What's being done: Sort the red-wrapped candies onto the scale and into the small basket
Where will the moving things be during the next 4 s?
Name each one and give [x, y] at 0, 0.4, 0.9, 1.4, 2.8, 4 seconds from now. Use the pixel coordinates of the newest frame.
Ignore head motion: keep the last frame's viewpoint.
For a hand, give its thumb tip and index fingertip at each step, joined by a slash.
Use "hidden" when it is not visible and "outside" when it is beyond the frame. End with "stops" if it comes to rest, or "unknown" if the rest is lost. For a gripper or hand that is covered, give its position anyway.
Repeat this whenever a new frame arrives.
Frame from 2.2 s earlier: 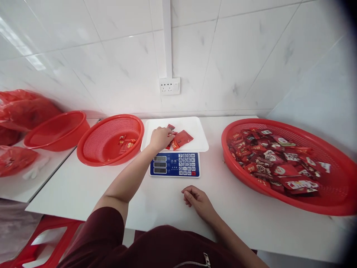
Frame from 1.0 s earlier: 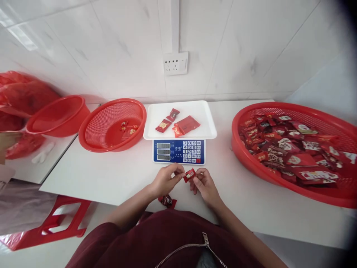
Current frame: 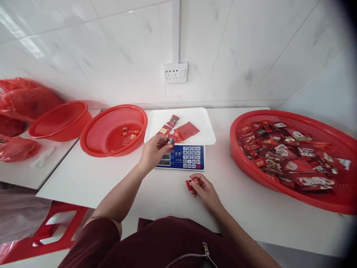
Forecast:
dark red and silver candy: [170, 141] [171, 133] stops
small red plastic basket: [114, 130] [114, 130] [114, 130] [114, 130] [114, 130] [63, 159]
left hand: [170, 147]/[168, 142] [185, 169]/[186, 166] [189, 182]/[186, 183] [191, 184]/[186, 187] [144, 143]/[143, 144] [102, 151]/[101, 149]
right hand: [191, 180]/[190, 178] [190, 181]/[188, 173] [189, 183]/[189, 180] [191, 182]/[190, 193] stops

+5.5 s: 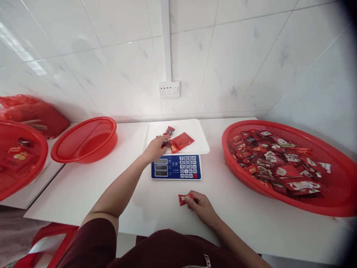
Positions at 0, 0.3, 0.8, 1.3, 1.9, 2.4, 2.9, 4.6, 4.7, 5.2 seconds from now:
small red candy with white label: [183, 199] [184, 199] [188, 191] [196, 147] [192, 149] [192, 152] [195, 154] [195, 159] stops
dark red and silver candy: [167, 142] [163, 141] [126, 130] hidden hidden hidden hidden hidden hidden hidden
red candy with gold label: [159, 142] [159, 142] [159, 142] [157, 141] [158, 141] [159, 137] [117, 123] [107, 138] stops
small dark red candy: [170, 131] [170, 131] [170, 131] [170, 131] [170, 131] [170, 131] [170, 131] [157, 127] [140, 122] [100, 154]
left hand: [164, 147]/[172, 139] [160, 141]/[163, 132] [123, 131]/[122, 126] [154, 142]/[154, 139] [160, 143]/[160, 140] [160, 136]/[162, 136] [125, 128]/[120, 122] [152, 131]/[157, 127] [139, 127]/[142, 120] [174, 151]/[173, 147]
right hand: [184, 195]/[186, 206] [185, 196]/[187, 207] [190, 187]/[192, 199] [195, 147]/[196, 153] [193, 150]/[193, 154] [193, 153]/[194, 160] [196, 156]/[197, 163] [198, 161]/[195, 164] stops

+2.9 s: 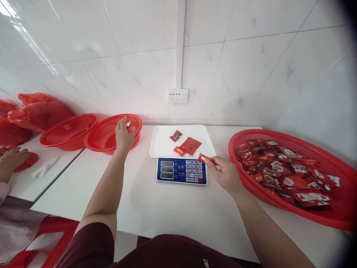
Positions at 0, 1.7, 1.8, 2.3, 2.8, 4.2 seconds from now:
red candy with gold label: [129, 124] [117, 138] stops
small dark red candy: [176, 136] [165, 130] [150, 125] [110, 153] stops
orange-red candy with gold print: [180, 151] [180, 151] [180, 151] [179, 151] [124, 137] hidden
left hand: [136, 129]/[132, 123] [161, 134]/[166, 131] [149, 129]/[152, 123] [181, 155]/[180, 150] [162, 134]/[160, 127] [156, 160]/[164, 153]

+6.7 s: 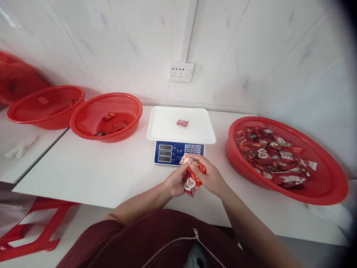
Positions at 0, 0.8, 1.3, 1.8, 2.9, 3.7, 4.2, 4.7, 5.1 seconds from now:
bunch of red-wrapped candies: [191, 177] [183, 170] [182, 171] [184, 169] [180, 178] [180, 177] stops
small orange-red candy: [202, 168] [206, 136] [195, 125] [195, 125] [195, 125] hidden hidden hidden hidden
white candy packet with red characters: [185, 159] [182, 158] [179, 157] [192, 151] [197, 130] [202, 126] [206, 125] stops
red candy with gold characters: hidden [181, 177] [183, 181] [193, 203] stops
left hand: [191, 160]/[201, 166] [184, 156]/[194, 160] [184, 157]/[190, 162] [187, 158]/[190, 165] [191, 169]/[186, 166] [190, 169]/[185, 167] stops
right hand: [191, 162]/[186, 156] [192, 134]/[196, 127] [191, 162]/[187, 152] [195, 151]/[195, 152] [194, 163]/[194, 163] [199, 133]/[198, 122] [206, 132]/[205, 124] [206, 136]/[204, 126] [204, 137]/[202, 126]

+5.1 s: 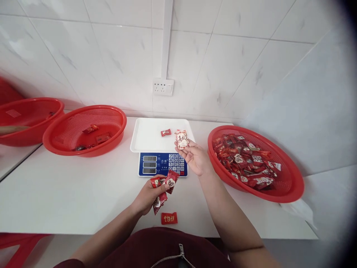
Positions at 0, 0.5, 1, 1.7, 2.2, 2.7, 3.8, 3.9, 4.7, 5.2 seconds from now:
bunch of red-wrapped candies: [161, 191] [160, 191] [160, 190] [159, 190] [159, 190] [160, 191] [173, 208] [175, 212] [157, 178] [156, 180]
white candy packet with red characters: [182, 139] [181, 139] [180, 139] [178, 138] [179, 138] [180, 138] [181, 137] [181, 136] [176, 145] [176, 145]
red candy with gold characters: [170, 218] [170, 218] [170, 218] [170, 218] [170, 218] [170, 218] [170, 218] [170, 218] [160, 201] [157, 199]
dark red candy with white circle: [171, 181] [172, 180] [171, 179] [169, 179] [170, 180] [171, 180] hidden hidden [165, 168] [164, 167]
left hand: [171, 183]/[168, 180] [170, 182]/[167, 180] [170, 181]/[167, 179] [168, 181]/[166, 179] [169, 182]/[167, 180] [170, 182]/[168, 181] [177, 213]/[179, 211] [178, 219]/[181, 216] [165, 172]/[162, 172] [163, 169]/[160, 171]
right hand: [184, 148]/[182, 138] [183, 147]/[180, 138] [182, 147]/[179, 137] [180, 145]/[179, 134] [181, 145]/[180, 134] [182, 145]/[181, 135] [182, 144]/[182, 136] [182, 143]/[180, 135] [173, 223]/[161, 212] [159, 206]/[158, 210]

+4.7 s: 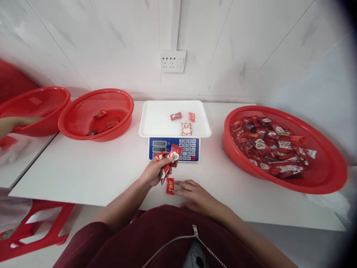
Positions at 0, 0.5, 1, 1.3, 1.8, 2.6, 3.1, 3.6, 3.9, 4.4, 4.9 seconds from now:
bunch of red-wrapped candies: [166, 164] [166, 165] [165, 165] [164, 166] [169, 171] [173, 169] [169, 173] [171, 174] [167, 178] [176, 194] [174, 191]
red candy with gold characters: [170, 186] [167, 183] [182, 167] [177, 167] [193, 169] [199, 163] [175, 128] stops
dark red candy with white circle: [175, 154] [174, 153] [174, 155] [172, 155] [179, 160] [183, 158] [179, 161] [192, 153] [182, 125] stops
left hand: [174, 158]/[172, 158] [172, 155]/[170, 156] [173, 157]/[170, 157] [172, 158]/[169, 160] [177, 162]/[175, 163] [180, 161]/[179, 162] [177, 162]/[175, 162] [175, 158]/[179, 164] [171, 161]/[174, 165] [192, 185]/[187, 189] [187, 179]/[184, 176]
right hand: [183, 205]/[170, 195] [169, 189]/[168, 193] [184, 173]/[186, 175] [180, 176]/[175, 171] [192, 166]/[190, 165] [197, 163]/[195, 164] [187, 135]/[185, 124] [193, 150]/[193, 150] [189, 130]/[192, 117] [179, 178]/[178, 178] [185, 168]/[180, 164]

